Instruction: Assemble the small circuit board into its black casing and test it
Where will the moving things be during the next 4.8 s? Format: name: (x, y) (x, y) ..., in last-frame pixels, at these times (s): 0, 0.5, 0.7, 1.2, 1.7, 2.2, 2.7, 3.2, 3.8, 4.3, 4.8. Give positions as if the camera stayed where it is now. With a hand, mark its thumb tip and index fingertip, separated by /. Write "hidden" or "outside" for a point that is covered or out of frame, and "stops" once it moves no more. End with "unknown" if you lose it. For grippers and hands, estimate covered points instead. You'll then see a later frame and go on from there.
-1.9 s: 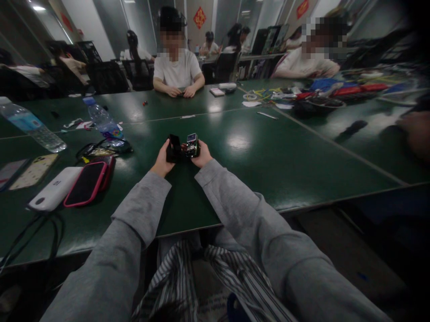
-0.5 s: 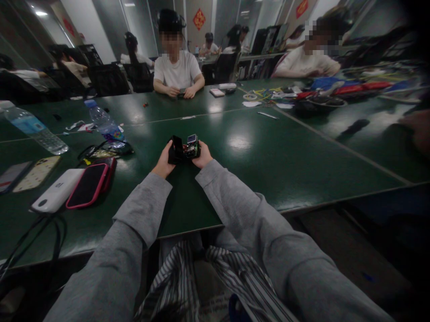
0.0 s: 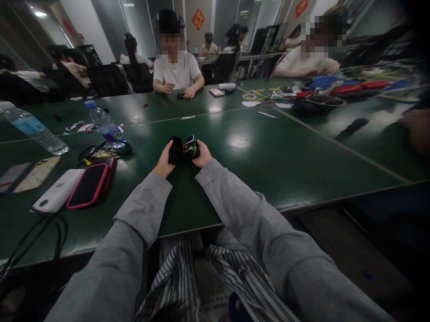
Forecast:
small green circuit board with screen: (191, 147) (189, 147) (186, 147) (184, 148) (172, 146) (172, 146) (174, 147) hidden hidden (190, 145) (192, 143)
black plastic casing: (176, 150) (178, 151) (179, 151) (179, 151) (172, 152) (172, 151) (173, 151) (181, 146) (181, 144) (181, 143) (175, 145)
left hand: (174, 140)/(180, 141) (177, 143)/(179, 143) (178, 142)/(178, 143) (178, 143)/(177, 142) (166, 143)/(173, 142) (168, 142)/(175, 142) (169, 143)/(175, 144) (185, 146)/(175, 139) (183, 147)/(174, 135) (183, 146)/(174, 134) (174, 143)/(176, 143)
right hand: (196, 140)/(189, 140) (192, 138)/(191, 140) (190, 136)/(191, 138) (185, 138)/(191, 137) (193, 141)/(191, 142) (190, 140)/(187, 141) (189, 143)/(186, 144) (188, 140)/(181, 143) (191, 142)/(183, 144) (193, 140)/(185, 141) (195, 139)/(188, 140)

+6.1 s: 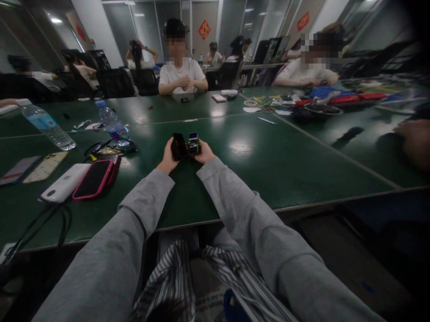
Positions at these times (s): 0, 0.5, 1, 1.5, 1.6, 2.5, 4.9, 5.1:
small green circuit board with screen: (193, 144) (185, 143) (177, 141) (174, 143) (173, 143) (176, 144) (194, 142) (200, 141)

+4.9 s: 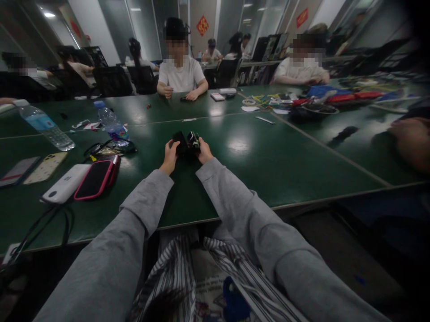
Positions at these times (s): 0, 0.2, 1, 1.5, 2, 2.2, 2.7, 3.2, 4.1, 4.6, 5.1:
small green circuit board with screen: (193, 142) (199, 141) (200, 140) (195, 142) (195, 142) (195, 142) (185, 143) (184, 148) (181, 146) (180, 146) (176, 146)
black plastic casing: (180, 143) (177, 145) (173, 147) (173, 146) (174, 147) (175, 147) (175, 150) (177, 153) (175, 151) (175, 151) hidden
left hand: (178, 141)/(174, 139) (173, 140)/(178, 141) (166, 138)/(176, 140) (168, 139)/(177, 141) (168, 139)/(177, 142) (169, 139)/(177, 142) (172, 140)/(175, 142) (175, 142)/(175, 144) (171, 142)/(171, 142) (170, 142)/(170, 143) unknown
right hand: (200, 138)/(194, 138) (202, 139)/(194, 136) (203, 140)/(195, 136) (200, 139)/(193, 137) (199, 139)/(192, 137) (198, 139)/(192, 137) (188, 138)/(190, 132) (184, 140)/(190, 133) (179, 143)/(181, 135) (178, 143)/(182, 134) (185, 136)/(177, 136)

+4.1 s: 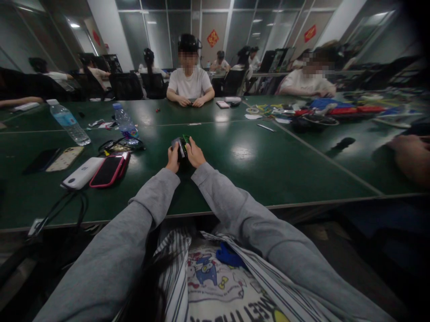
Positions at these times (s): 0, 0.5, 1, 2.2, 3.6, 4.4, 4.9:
black plastic casing: (180, 150) (180, 151) hidden (180, 152) (182, 152) (185, 150) (192, 148)
right hand: (184, 143)/(187, 136) (184, 143)/(187, 135) (190, 137)/(183, 137) (201, 142)/(193, 144) (202, 144)/(194, 146) (195, 144)/(191, 146) (196, 141)/(189, 141)

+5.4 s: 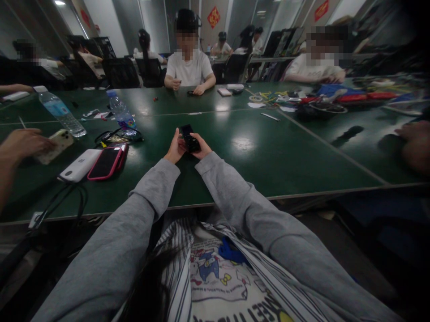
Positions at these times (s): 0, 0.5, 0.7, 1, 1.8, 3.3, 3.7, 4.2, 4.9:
black plastic casing: (189, 139) (189, 142) (188, 142) (188, 142) (187, 140) (202, 135) stops
right hand: (190, 133)/(184, 133) (188, 136)/(186, 136) (187, 136)/(190, 135) (187, 137)/(190, 137) (193, 147)/(190, 134) (203, 140)/(208, 131) (203, 136)/(206, 131) (204, 140)/(206, 131) (205, 140)/(205, 130)

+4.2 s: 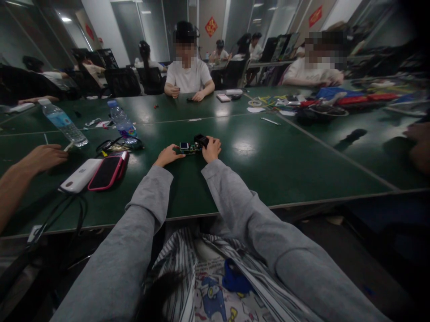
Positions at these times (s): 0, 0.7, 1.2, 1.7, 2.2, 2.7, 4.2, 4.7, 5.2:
black plastic casing: (202, 141) (202, 140) (201, 141) (199, 139) (199, 140) (199, 139) (192, 137) stops
right hand: (204, 146)/(206, 137) (205, 147)/(205, 136) (204, 147)/(203, 136) (205, 147)/(202, 136) (204, 146)/(201, 136) (204, 145)/(201, 136) (197, 143)/(195, 134) stops

